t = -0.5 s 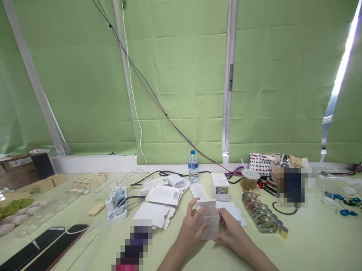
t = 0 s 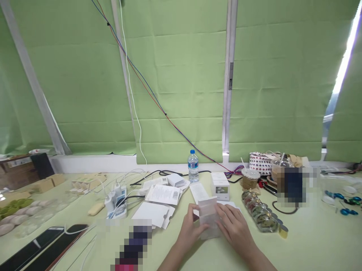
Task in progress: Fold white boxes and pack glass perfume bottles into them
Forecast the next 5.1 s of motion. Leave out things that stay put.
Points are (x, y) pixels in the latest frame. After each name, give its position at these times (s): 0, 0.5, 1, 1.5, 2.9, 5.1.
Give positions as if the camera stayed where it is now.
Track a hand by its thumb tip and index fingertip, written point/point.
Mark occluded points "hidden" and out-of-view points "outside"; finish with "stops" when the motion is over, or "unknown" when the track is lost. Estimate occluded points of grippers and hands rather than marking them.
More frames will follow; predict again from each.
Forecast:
white cardboard insert: (231, 207) (231, 207) (231, 207) (231, 207) (223, 201) (218, 250)
left hand: (209, 225)/(199, 214) (202, 214)/(200, 211) (201, 216)/(204, 213) (195, 209)/(201, 214) (205, 228)/(193, 205) (217, 241)/(231, 237)
right hand: (218, 220)/(213, 205) (218, 218)/(214, 201) (218, 220)/(214, 210) (217, 221)/(214, 209) (233, 205)/(230, 203) (235, 224)/(224, 233)

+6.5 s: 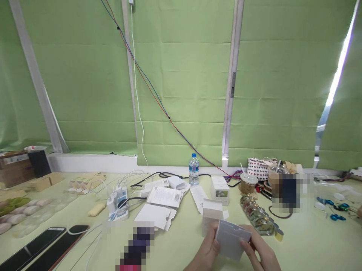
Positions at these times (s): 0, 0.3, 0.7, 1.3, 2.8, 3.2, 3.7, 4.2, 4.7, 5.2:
white perfume box: (212, 218) (212, 218) (213, 226) (215, 227) (217, 225) (217, 225) (214, 223) (184, 224) (205, 215) (202, 219)
white cardboard insert: (232, 240) (239, 215) (220, 202) (215, 212) (217, 217) (217, 216) (213, 211) (209, 209) (205, 208) (201, 210)
round glass perfume bottle: (265, 227) (265, 227) (265, 227) (265, 227) (265, 227) (265, 227) (265, 227) (265, 226) (259, 237) (248, 250)
left hand: (218, 241)/(230, 229) (206, 226)/(197, 212) (208, 232)/(203, 209) (208, 234)/(205, 211) (215, 226)/(213, 224) (212, 225)/(209, 222) (208, 218)/(204, 208) (184, 209)/(191, 214) (197, 211)/(193, 200) (198, 215)/(192, 201)
right hand: (242, 238)/(236, 234) (258, 215)/(252, 212) (233, 197)/(230, 203) (223, 214)/(218, 215) (225, 221)/(225, 223) (228, 223)/(225, 216) (275, 217)/(270, 214) (267, 222)/(266, 217) (262, 227)/(260, 228) (274, 228)/(274, 226)

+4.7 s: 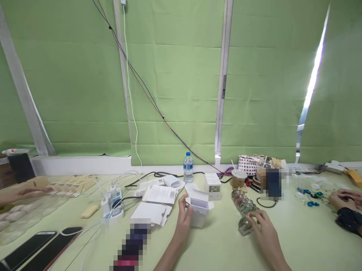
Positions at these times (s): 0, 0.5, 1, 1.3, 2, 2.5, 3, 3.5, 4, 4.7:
round glass perfume bottle: (247, 225) (238, 238) (238, 238) (238, 238) (234, 233) (235, 233) (234, 232) (234, 233) stops
gold perfume cap: hidden (268, 223) (268, 226) (271, 245) (279, 237) stops
small gold spray nozzle: hidden hidden hidden hidden (265, 244) (250, 236) (247, 237) stops
left hand: (191, 205)/(188, 196) (192, 209)/(186, 197) (191, 213)/(181, 200) (222, 248)/(226, 232) (233, 240)/(234, 228) (234, 237)/(240, 233) (237, 237)/(247, 236) (240, 238)/(247, 237) (243, 241)/(247, 240) (243, 242)/(246, 241)
right hand: (249, 216)/(248, 218) (259, 216)/(260, 215) (264, 225)/(268, 229) (270, 241)/(269, 242) (276, 237)/(273, 229) (252, 235)/(250, 235) (254, 237)/(251, 234) (253, 238)/(252, 237) stops

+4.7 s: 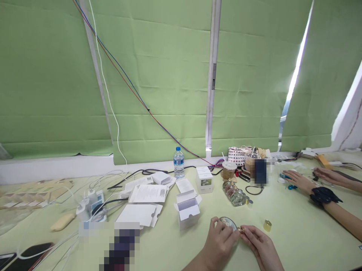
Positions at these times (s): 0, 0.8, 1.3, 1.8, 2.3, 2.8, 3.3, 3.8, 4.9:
round glass perfume bottle: (228, 227) (230, 232) (224, 225) (226, 228) (227, 229) (227, 228) (228, 227) (207, 196) (194, 214)
gold perfume cap: (268, 225) (268, 225) (266, 224) (239, 205) (229, 212) (228, 212) (233, 212) (217, 186) (203, 211)
small gold spray nozzle: (240, 230) (239, 229) (227, 212) (229, 213) hidden hidden hidden hidden hidden
left hand: (236, 234)/(239, 233) (230, 235)/(235, 229) (225, 230)/(223, 221) (228, 231)/(226, 220) (229, 232)/(226, 220) (227, 227)/(224, 218) (200, 225)/(204, 220) (188, 221)/(184, 203) (189, 223)/(193, 211)
right hand: (245, 229)/(243, 229) (243, 230)/(241, 229) (262, 223)/(263, 214) (239, 206)/(238, 201) (230, 211)/(227, 205) (229, 219)/(227, 203) (233, 217)/(232, 206) (217, 191)/(220, 181) (206, 214)/(196, 210)

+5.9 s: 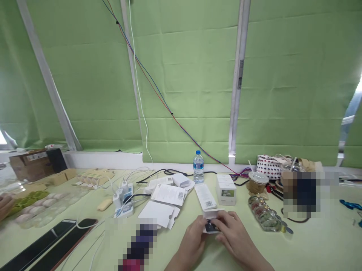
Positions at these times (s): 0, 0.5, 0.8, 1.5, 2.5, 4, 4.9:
left hand: (206, 233)/(214, 222) (205, 227)/(200, 208) (208, 231)/(199, 208) (209, 234)/(212, 223) (210, 235)/(211, 224) (213, 234)/(210, 217) (205, 223)/(210, 220)
right hand: (215, 233)/(210, 224) (219, 227)/(213, 213) (224, 222)/(218, 221) (229, 218)/(225, 211) (226, 214)/(222, 209) (222, 218)/(215, 218) (223, 221)/(215, 217)

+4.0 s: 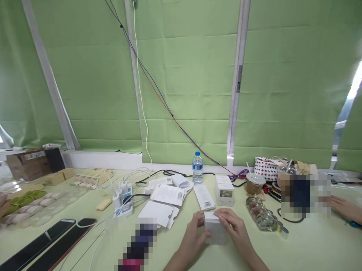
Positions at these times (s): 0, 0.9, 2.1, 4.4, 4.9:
left hand: (212, 233)/(209, 216) (204, 222)/(209, 220) (202, 224)/(211, 223) (212, 251)/(202, 203) (208, 245)/(204, 204)
right hand: (221, 217)/(214, 217) (221, 220)/(214, 216) (225, 220)/(217, 218) (216, 252)/(217, 204) (220, 231)/(212, 208)

